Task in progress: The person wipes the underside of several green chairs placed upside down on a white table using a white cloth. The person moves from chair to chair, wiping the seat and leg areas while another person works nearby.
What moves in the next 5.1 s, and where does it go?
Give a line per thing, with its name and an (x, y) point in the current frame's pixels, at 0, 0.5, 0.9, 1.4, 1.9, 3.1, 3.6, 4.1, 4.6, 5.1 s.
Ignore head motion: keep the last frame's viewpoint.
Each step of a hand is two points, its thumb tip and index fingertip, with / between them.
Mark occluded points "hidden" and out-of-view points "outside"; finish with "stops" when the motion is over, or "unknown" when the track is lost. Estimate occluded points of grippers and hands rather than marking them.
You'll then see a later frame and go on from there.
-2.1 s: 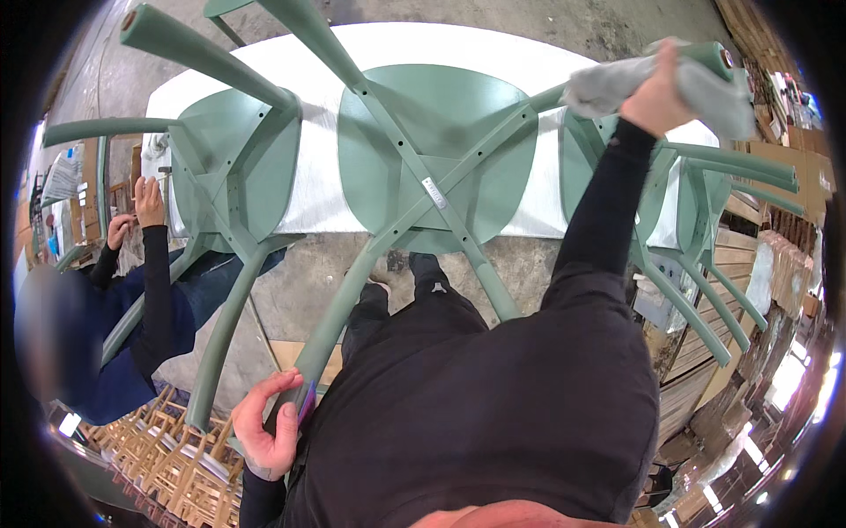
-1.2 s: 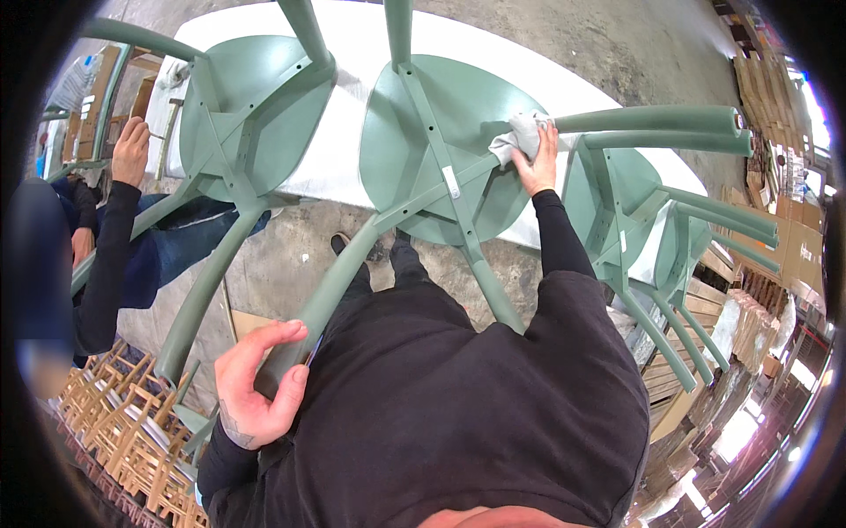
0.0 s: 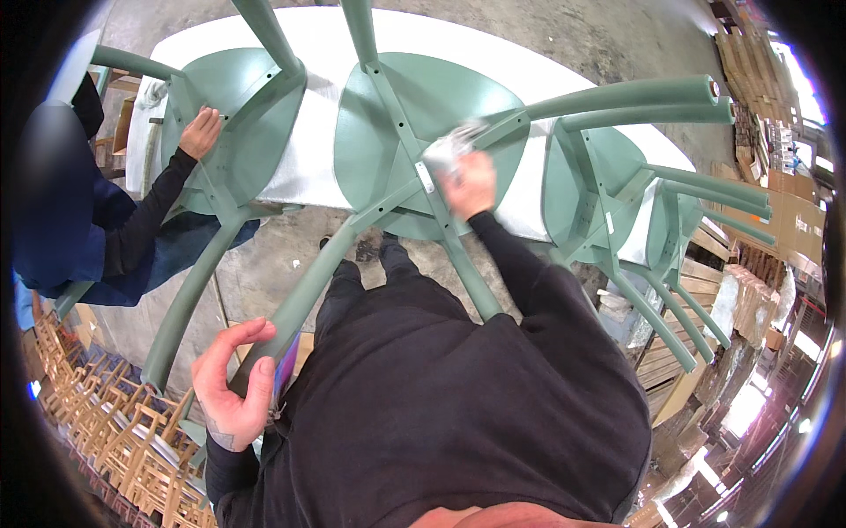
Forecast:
white wiping cloth: (449, 148) (470, 181) (426, 177) (423, 170) (459, 165) (364, 225) (453, 230) (377, 67) (425, 204) (410, 159)
left hand: (268, 362)/(258, 323) (271, 358)/(258, 318) (270, 359)/(257, 319) (263, 357)/(251, 319) (259, 354)/(249, 318) (272, 356)/(258, 315) (276, 361)/(261, 321) (274, 373)/(261, 330) (290, 370)/(273, 329) (297, 373)/(276, 329)
right hand: (440, 174)/(456, 155) (556, 155)/(463, 122) (435, 166)/(447, 136) (448, 165)/(440, 140) (469, 170)/(463, 145) (372, 232)/(358, 207) (471, 245)/(444, 236) (385, 72)/(370, 55) (443, 195)/(415, 188) (432, 165)/(406, 153)

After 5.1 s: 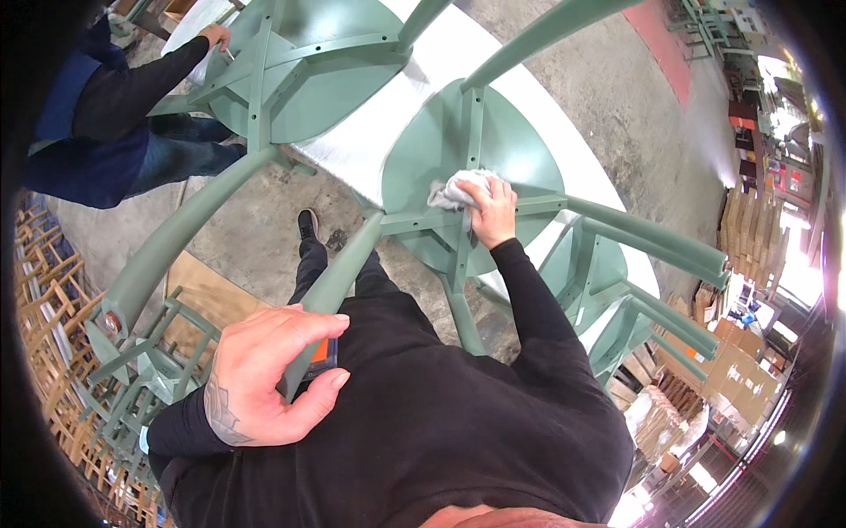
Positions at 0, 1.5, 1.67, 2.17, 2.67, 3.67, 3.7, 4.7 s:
white wiping cloth: (460, 190) (417, 152) (386, 197) (405, 199) (486, 130) (493, 115) (487, 125) (485, 171)
left hand: (335, 378)/(339, 326) (347, 386)/(351, 329) (342, 388)/(350, 331) (357, 393)/(360, 332) (360, 409)/(367, 337) (337, 405)/(346, 342) (336, 402)/(345, 338) (332, 379)/(345, 328)
right hand: (474, 205)/(460, 183) (396, 169)/(396, 152) (394, 182)/(388, 173) (419, 197)/(413, 192) (444, 129)/(448, 126) (447, 111)/(450, 107) (444, 120)/(446, 114) (440, 174)/(446, 157)

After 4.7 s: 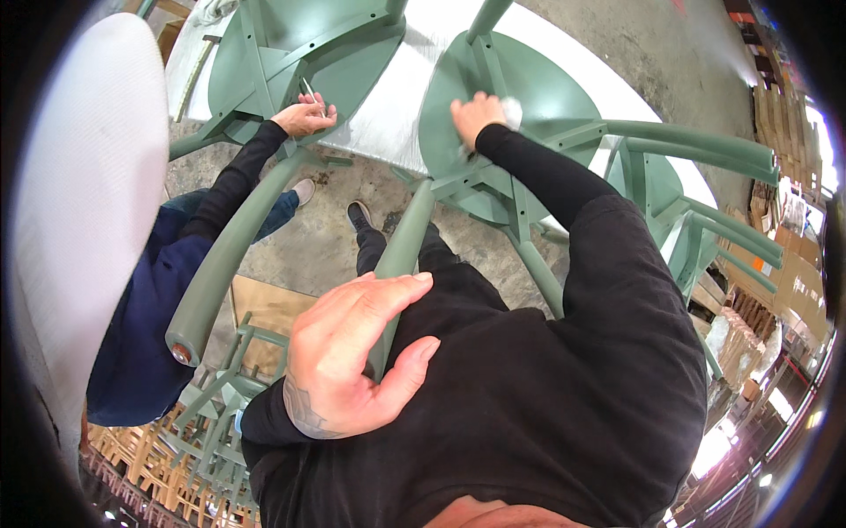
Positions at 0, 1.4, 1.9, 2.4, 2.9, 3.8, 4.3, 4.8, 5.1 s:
white wiping cloth: (506, 114) (498, 102) (497, 110) (495, 105) (479, 51) hidden hidden (542, 176) (596, 146)
left hand: (423, 342)/(424, 282) (379, 342)/(365, 309) (373, 335)/(386, 315) (373, 342)/(387, 312) (376, 339)/(380, 312) (388, 341)/(392, 306) (398, 338)/(398, 299) (396, 323)/(396, 288) (371, 314)/(375, 286)
right hand: (465, 130)/(464, 113) (493, 108)/(481, 93) (498, 113)/(491, 95) (498, 111)/(490, 97) (482, 57)/(481, 44) (562, 123)/(561, 116) (569, 127)/(569, 119) (569, 148)/(567, 146) (583, 140)/(601, 137)

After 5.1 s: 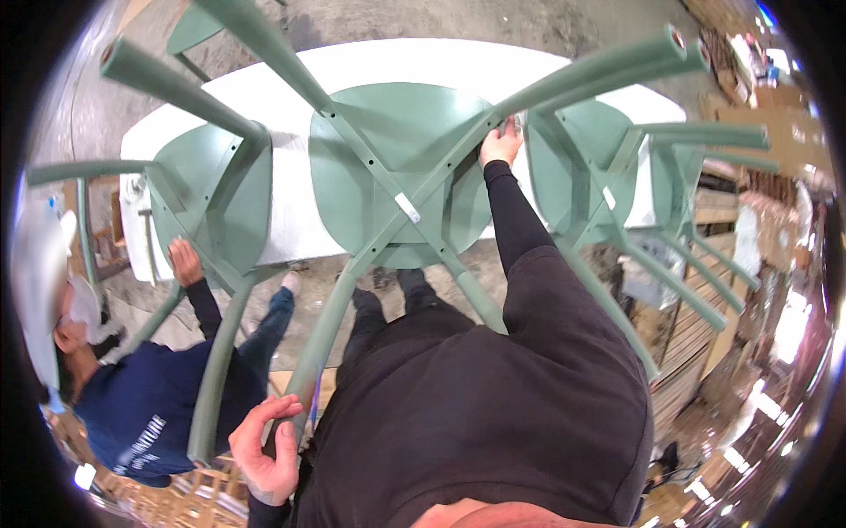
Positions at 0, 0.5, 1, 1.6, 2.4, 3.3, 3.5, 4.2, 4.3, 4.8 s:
white wiping cloth: (510, 125) (487, 134) (478, 173) (446, 167) (480, 139) (465, 155) (441, 210) (508, 264) (479, 250) (426, 244)
left hand: (289, 423)/(286, 403) (273, 418)/(275, 401) (274, 415)/(272, 394) (272, 414)/(271, 394) (270, 416)/(266, 394) (266, 411)/(262, 388) (269, 416)/(266, 394) (304, 426)/(302, 402) (313, 428)/(313, 407) (324, 436)/(330, 416)
right hand: (493, 128)/(512, 112) (482, 140)/(490, 125) (514, 147)/(512, 131) (438, 176)/(457, 163) (482, 129)/(490, 129) (466, 160)/(474, 155) (442, 230)/(446, 217) (493, 257)/(488, 244) (484, 255)/(480, 242) (424, 252)/(424, 234)

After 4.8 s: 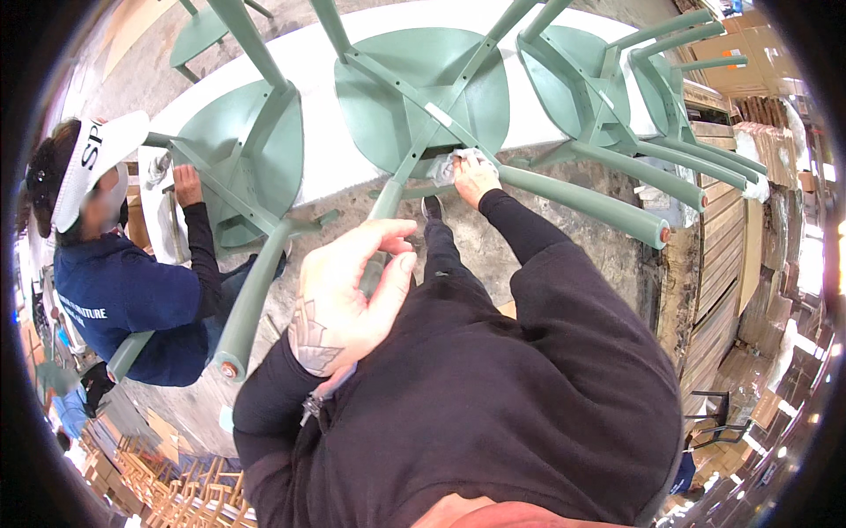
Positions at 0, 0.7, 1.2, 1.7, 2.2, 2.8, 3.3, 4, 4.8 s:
white wiping cloth: (459, 165) (455, 159) (470, 221) (387, 272) (412, 178) (405, 144) (407, 120) (392, 185) (404, 135)
left hand: (399, 259)/(407, 225) (391, 251)/(396, 222) (397, 245)/(405, 217) (377, 243)/(384, 220) (381, 240)/(385, 220) (383, 252)/(390, 226) (385, 259)/(385, 232) (400, 242)/(369, 197) (381, 247)/(360, 207)
right hand: (458, 173)/(456, 156) (450, 174)/(447, 154) (474, 230)/(474, 216) (400, 269)/(390, 261) (407, 194)/(416, 179) (411, 150)/(400, 133) (414, 137)/(416, 115) (407, 183)/(399, 169) (416, 139)/(401, 121)

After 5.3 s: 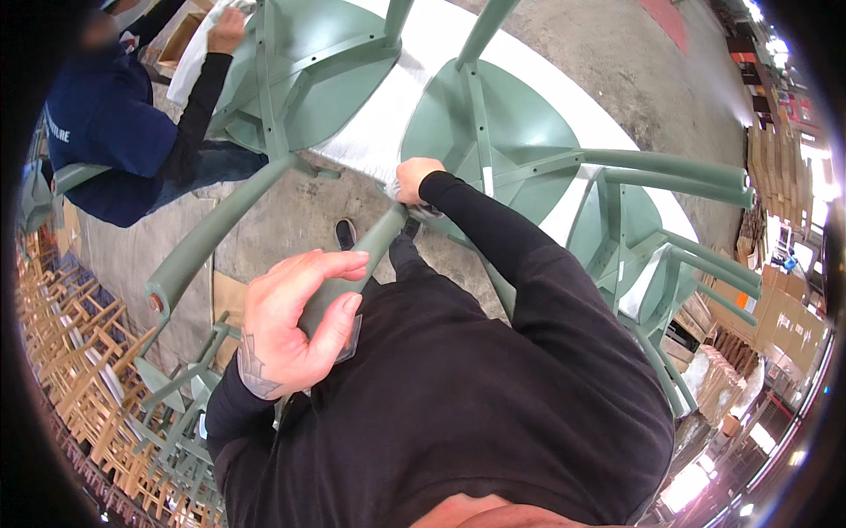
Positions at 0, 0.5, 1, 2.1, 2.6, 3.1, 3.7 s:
white wiping cloth: (400, 195) (452, 107) (466, 187) (483, 177) (476, 192) (470, 145) (541, 184)
left hand: (346, 300)/(357, 260) (335, 302)/(347, 264) (340, 300)/(350, 261) (307, 283)/(307, 251) (305, 277)/(307, 245) (297, 276)/(297, 243) (308, 277)/(311, 242)
right hand: (406, 195)/(410, 184) (458, 125)/(458, 104) (472, 196)/(471, 175) (475, 199)/(485, 174) (472, 195)/(483, 175) (465, 167)/(459, 149) (540, 171)/(542, 179)

